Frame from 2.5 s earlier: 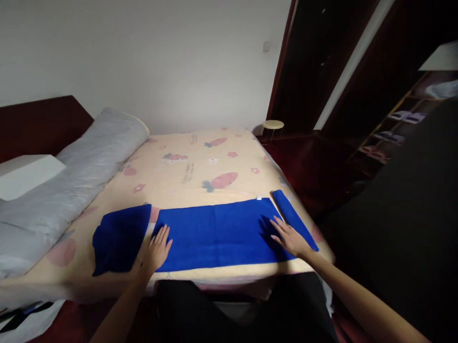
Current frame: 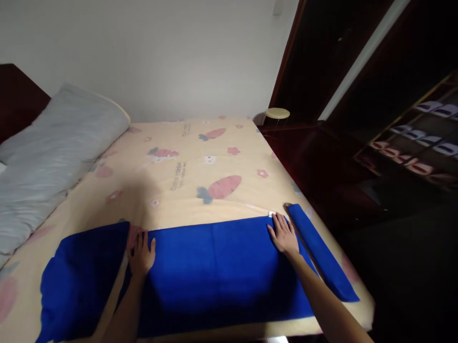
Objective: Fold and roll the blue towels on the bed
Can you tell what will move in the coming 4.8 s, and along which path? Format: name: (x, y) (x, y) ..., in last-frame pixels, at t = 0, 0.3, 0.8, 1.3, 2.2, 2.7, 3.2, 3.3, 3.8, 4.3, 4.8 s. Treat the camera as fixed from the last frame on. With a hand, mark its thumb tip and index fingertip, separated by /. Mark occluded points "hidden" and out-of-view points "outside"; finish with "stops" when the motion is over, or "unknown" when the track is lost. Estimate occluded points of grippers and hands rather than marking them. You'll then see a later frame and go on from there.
left hand: (154, 239)/(146, 231) (154, 239)/(148, 230) (199, 240)/(197, 227) (197, 259)/(199, 242) (137, 287)/(127, 275) (207, 281)/(202, 263) (140, 303)/(125, 293) (161, 290)/(150, 275) (180, 281)/(174, 264) (222, 250)/(218, 235) (220, 231)/(217, 221)
right hand: (269, 226)/(274, 213) (269, 225)/(274, 211) (233, 238)/(233, 223) (238, 253)/(236, 237) (287, 274)/(291, 256) (242, 279)/(243, 260) (291, 281)/(295, 262) (280, 278)/(285, 259) (268, 289)/(265, 269) (221, 337)/(213, 309) outside/(215, 322)

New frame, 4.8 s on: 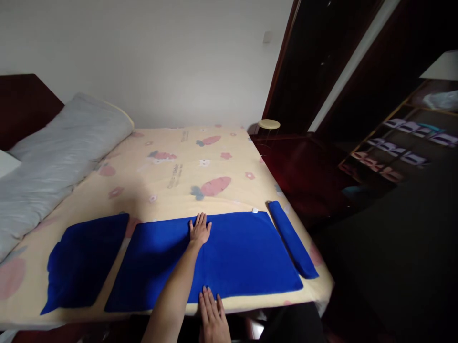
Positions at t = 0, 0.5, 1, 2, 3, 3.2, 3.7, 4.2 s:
blue towel with white tag: (203, 257) (203, 257) (203, 256) (200, 254) (221, 329) (216, 313) (219, 309) outside
left hand: (210, 223)/(208, 215) (204, 217)/(206, 216) (203, 218)/(205, 217) (180, 198)/(181, 196) (129, 271)/(131, 257) (129, 271)/(136, 262) (122, 273)/(126, 268) (126, 333)/(123, 334)

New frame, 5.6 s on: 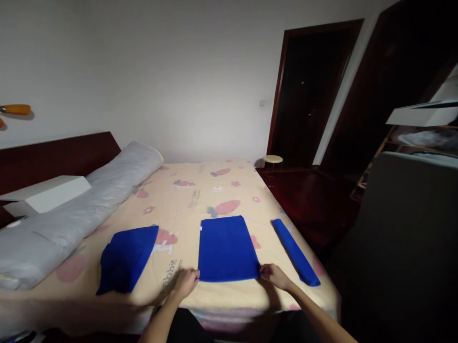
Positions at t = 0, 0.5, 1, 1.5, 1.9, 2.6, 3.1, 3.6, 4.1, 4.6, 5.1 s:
blue towel with white tag: (226, 249) (226, 253) (227, 256) stops
right hand: (264, 277)/(260, 276) (266, 285)/(263, 285) (266, 292)/(266, 294) (263, 287)/(263, 290) (231, 284)/(225, 269) (258, 292)/(249, 274) (221, 281)/(213, 266) (242, 277)/(234, 262) (246, 273)/(237, 256) (229, 276)/(222, 261) (238, 265)/(232, 253)

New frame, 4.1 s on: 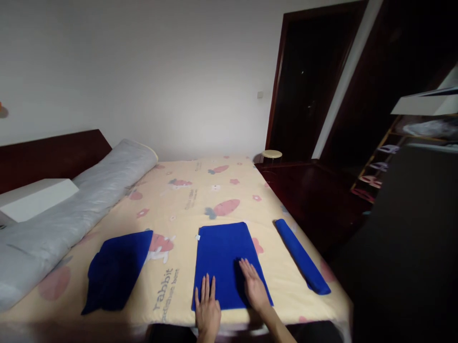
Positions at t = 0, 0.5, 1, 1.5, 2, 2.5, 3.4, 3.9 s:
left hand: (212, 300)/(213, 277) (209, 299)/(210, 278) (216, 285)/(217, 267) (207, 266)/(207, 254) (222, 263)/(226, 249) (210, 256)/(213, 243) (209, 242)/(210, 231) (208, 236)/(205, 227)
right hand: (249, 279)/(238, 261) (230, 283)/(222, 267) (239, 271)/(233, 257) (246, 262)/(244, 252) (227, 266)/(220, 253) (236, 254)/(234, 244) (236, 240)/(236, 231) (235, 236)/(234, 227)

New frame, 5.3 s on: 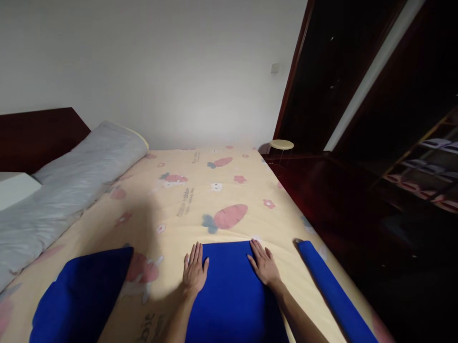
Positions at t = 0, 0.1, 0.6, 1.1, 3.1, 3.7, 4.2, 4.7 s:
left hand: (206, 258)/(202, 244) (206, 258)/(202, 243) (224, 277)/(226, 259) (230, 308)/(229, 287) outside outside outside outside
right hand: (247, 255)/(248, 241) (248, 255)/(249, 241) (230, 276)/(225, 258) (237, 310)/(228, 288) outside outside outside/(284, 341) outside/(277, 339)

